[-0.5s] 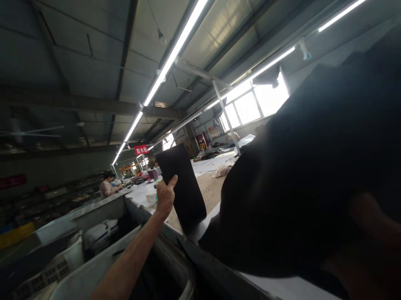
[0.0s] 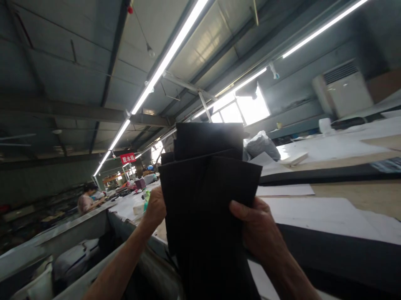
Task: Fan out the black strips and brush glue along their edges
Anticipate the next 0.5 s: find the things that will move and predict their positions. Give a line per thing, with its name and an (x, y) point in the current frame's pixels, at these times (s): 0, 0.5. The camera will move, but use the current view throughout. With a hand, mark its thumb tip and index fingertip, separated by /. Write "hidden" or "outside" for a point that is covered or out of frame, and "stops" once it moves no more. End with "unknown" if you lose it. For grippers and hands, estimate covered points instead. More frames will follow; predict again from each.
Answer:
stack of long black strips: (207, 217) (219, 233)
right hand: (230, 201)/(227, 188) (233, 205)/(235, 196)

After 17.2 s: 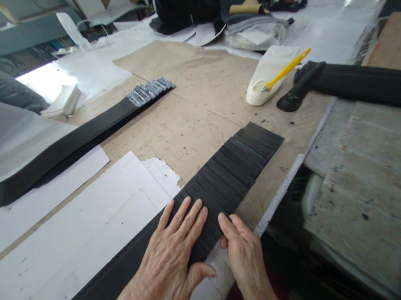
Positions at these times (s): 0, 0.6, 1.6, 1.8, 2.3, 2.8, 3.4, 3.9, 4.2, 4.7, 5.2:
stack of long black strips: (172, 238) (175, 232) (170, 243) (169, 244) (164, 243) (156, 246) (147, 256) (133, 268) (120, 281) (113, 285) (100, 299)
left hand: (214, 273)/(208, 213) (212, 270)/(206, 213) (208, 266)/(205, 215) (208, 266)/(204, 214) unknown
right hand: (222, 212)/(223, 232) (222, 212)/(228, 238) (224, 206)/(230, 230) (224, 211)/(227, 217) (215, 210)/(225, 215) (206, 218)/(219, 218) (205, 217)/(219, 218) (199, 228)/(218, 218) (195, 225)/(217, 217) (194, 229)/(218, 218) (185, 234)/(205, 226)

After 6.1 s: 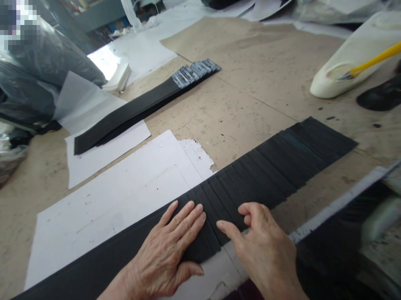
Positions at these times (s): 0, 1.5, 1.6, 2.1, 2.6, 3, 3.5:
stack of long black strips: (139, 248) (124, 259) (124, 258) (128, 251) (171, 230) (137, 249) (134, 247)
left hand: (202, 273)/(205, 219) (192, 273)/(178, 212) (191, 274)/(178, 212) (193, 266)/(179, 210) (185, 254)/(178, 210) (192, 262)/(180, 210) (190, 261)/(178, 209)
right hand: (221, 218)/(241, 213) (211, 224)/(231, 218) (211, 224)/(231, 218) (212, 220)/(230, 217) (241, 229)/(238, 229) (220, 221)/(220, 224) (214, 217)/(219, 231)

